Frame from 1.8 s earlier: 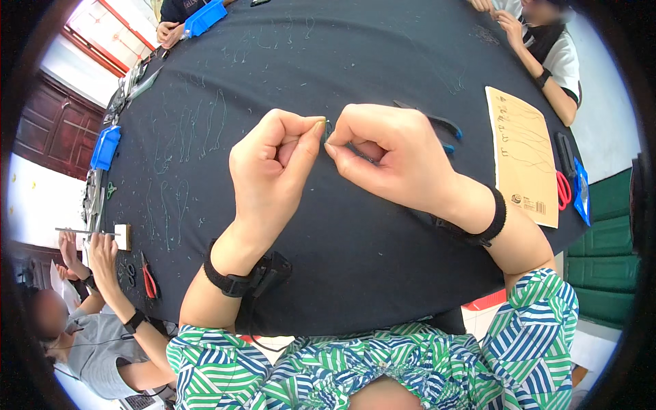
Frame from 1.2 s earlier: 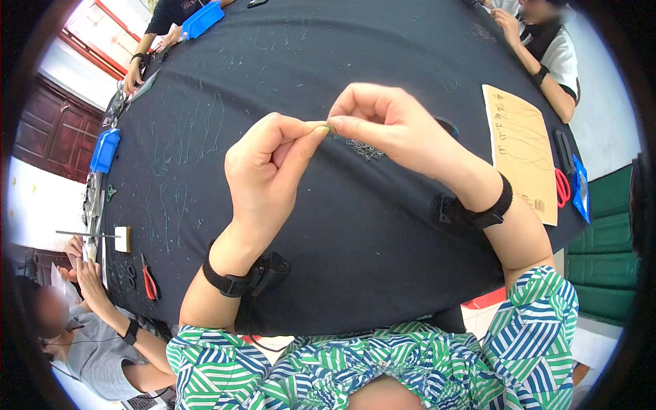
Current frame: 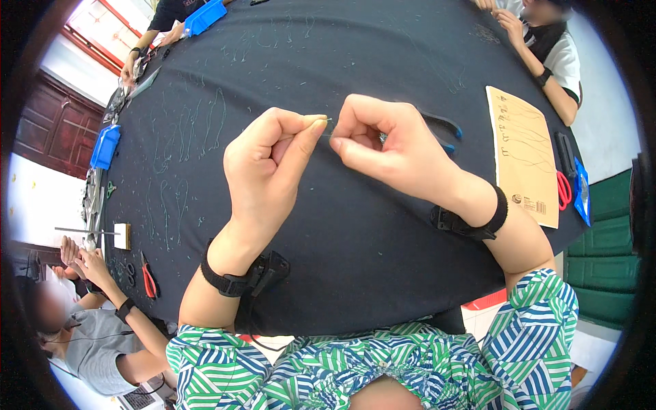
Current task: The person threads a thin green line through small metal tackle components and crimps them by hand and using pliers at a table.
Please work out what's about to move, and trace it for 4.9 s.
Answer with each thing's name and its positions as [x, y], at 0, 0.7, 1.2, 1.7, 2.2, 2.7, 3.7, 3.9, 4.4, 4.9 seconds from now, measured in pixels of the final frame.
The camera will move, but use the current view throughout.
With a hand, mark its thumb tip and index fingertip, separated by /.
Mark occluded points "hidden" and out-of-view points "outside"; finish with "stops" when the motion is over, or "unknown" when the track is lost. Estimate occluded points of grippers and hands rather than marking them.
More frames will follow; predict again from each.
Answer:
blue-handled pliers: [436, 125] [436, 125] [436, 125] [436, 125] [436, 125] [436, 125] [436, 125] [423, 118] [389, 86] [348, 113]
thin green line with metal tackle attached: [330, 125] [343, 129] [333, 127] [346, 135] [329, 125] [300, 110] [311, 116] [322, 119] [312, 116] [303, 107]
left hand: [319, 130]/[314, 127] [332, 140]/[324, 138] [322, 130]/[320, 125] [339, 147]/[326, 144] [322, 130]/[317, 129] [279, 100]/[283, 95] [292, 113]/[301, 112] [309, 118]/[311, 120] [303, 117]/[303, 115] [299, 111]/[296, 114]
right hand: [344, 152]/[351, 146] [343, 121]/[344, 122] [344, 156]/[355, 153] [352, 125]/[357, 113] [333, 148]/[341, 152] [353, 172]/[356, 169] [372, 168]/[376, 151] [433, 130]/[442, 117] [409, 108]/[421, 97] [395, 146]/[409, 124]

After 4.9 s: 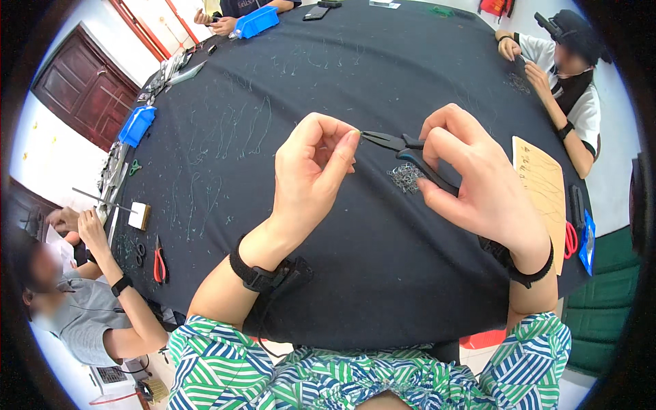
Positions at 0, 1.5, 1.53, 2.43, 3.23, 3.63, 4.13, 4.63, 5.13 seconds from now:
blue-handled pliers: [410, 150] [504, 111] [504, 111] [443, 158] hidden hidden hidden hidden hidden
thin green line with metal tackle attached: [361, 134] [399, 112] [399, 112] [358, 138] [398, 172] [396, 165] stops
left hand: [355, 136]/[351, 138] [343, 134]/[337, 137] [342, 134]/[336, 137] [353, 136]/[347, 140] [392, 177]/[383, 173] [386, 171]/[381, 168] stops
right hand: [434, 183]/[450, 166] [503, 123]/[513, 121] [505, 122]/[515, 120] [445, 173]/[456, 164] [403, 186]/[397, 171] [413, 167]/[413, 167] [413, 169]/[416, 169] [410, 167]/[412, 167] [407, 165]/[408, 162]

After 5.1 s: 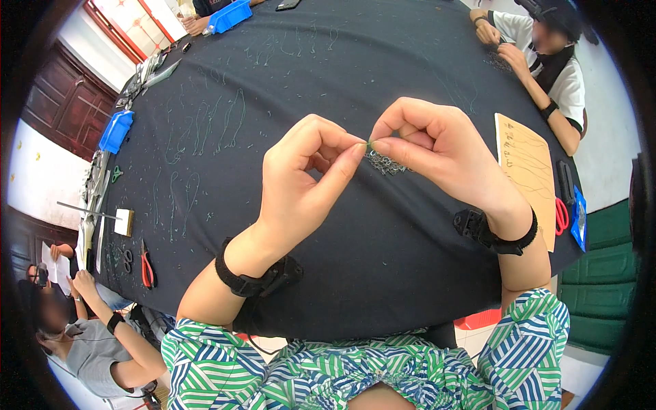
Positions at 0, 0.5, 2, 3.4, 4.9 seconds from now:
thin green line with metal tackle attached: [368, 145] [371, 146] [424, 128] [430, 135] [378, 161]
left hand: [357, 151]/[354, 148] [364, 153]/[358, 155] [374, 165]/[371, 167] [382, 177]/[378, 177] [365, 166]/[365, 159]
right hand: [383, 145]/[384, 143] [384, 146]/[384, 145] [476, 100]/[479, 99] [478, 86]/[466, 72] [394, 164]/[394, 157]

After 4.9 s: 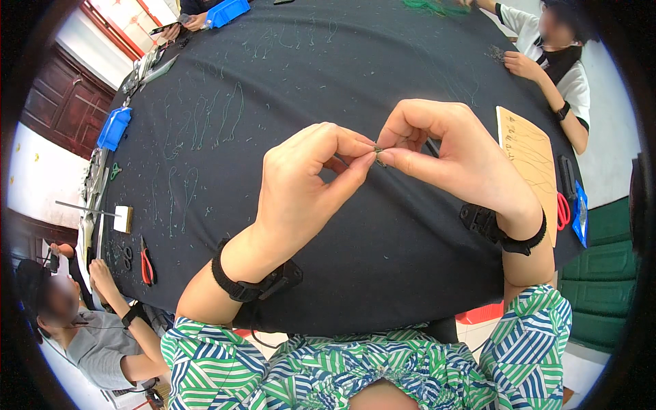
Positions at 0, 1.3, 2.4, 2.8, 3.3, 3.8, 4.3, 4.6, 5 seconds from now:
thin green line with metal tackle attached: [377, 152] [375, 148] [387, 145] [239, 181] [135, 166] [154, 208] hidden hidden hidden
left hand: [364, 157]/[365, 150] [368, 157]/[362, 153] [368, 154]/[362, 152] [180, 196]/[176, 199] [105, 158]/[104, 162] [141, 221]/[142, 227] [136, 222]/[135, 230] [138, 225]/[138, 232] [131, 219]/[131, 227]
right hand: [394, 155]/[394, 147] [393, 152]/[398, 149] [406, 146]/[411, 143] [424, 144]/[428, 144] [419, 170]/[423, 164] [413, 164]/[418, 159] [471, 103]/[473, 101] [469, 103]/[471, 99] [456, 107]/[456, 103]

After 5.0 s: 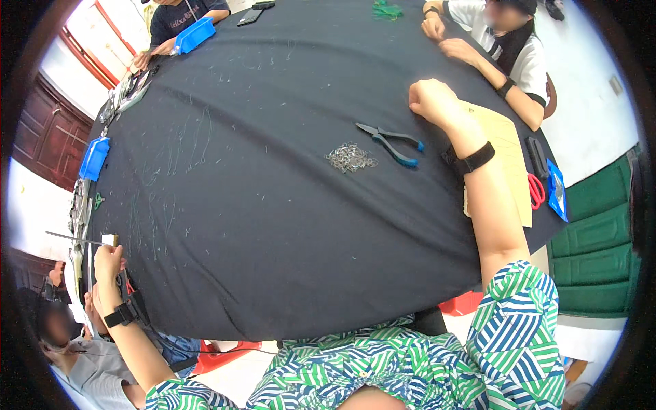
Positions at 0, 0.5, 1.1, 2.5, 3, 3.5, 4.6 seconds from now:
thin green line: [412, 94] [354, 139] [300, 205] [335, 171] [335, 172] [339, 178] [329, 170]
left hand: [118, 248]/[119, 256] [164, 211]/[158, 220] [264, 220]/[263, 228] [328, 173]/[330, 174] [326, 170]/[333, 172] [330, 176]/[337, 180] [321, 167]/[324, 172]
right hand: [416, 107]/[416, 103] [373, 132]/[374, 129] [356, 185]/[360, 176] [348, 166]/[351, 159] [347, 168]/[349, 161] [351, 172]/[354, 167] [382, 147]/[382, 143]

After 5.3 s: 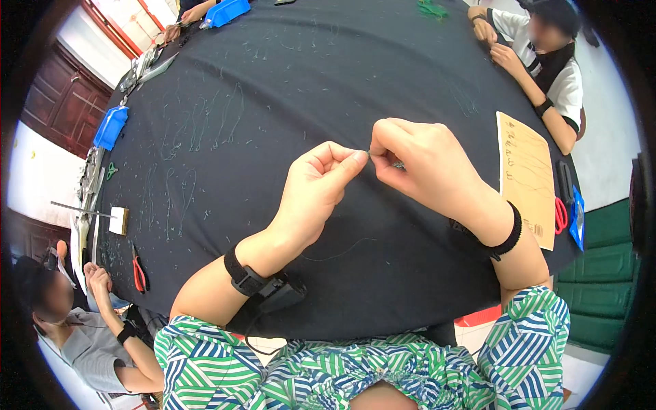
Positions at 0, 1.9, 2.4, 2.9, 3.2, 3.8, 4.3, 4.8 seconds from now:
thin green line: [368, 155] [365, 155] [366, 157] [363, 162] [363, 156] [365, 156] [365, 154] [341, 159]
small metal swivel: [371, 155] [371, 154] [368, 157] [364, 160] [363, 155] [367, 155] [362, 155] [346, 128]
left hand: [360, 154]/[362, 162] [355, 151]/[359, 161] [358, 154]/[361, 164] [357, 154]/[358, 166] [354, 151]/[353, 164] [355, 155]/[356, 157] [353, 157]/[354, 161] [334, 127]/[338, 134]
right hand: [384, 160]/[391, 152] [387, 159]/[392, 151] [382, 163]/[391, 156] [375, 169]/[374, 153] [378, 159]/[379, 149] [382, 160]/[382, 149] [387, 153]/[383, 142] [342, 205]/[345, 207]

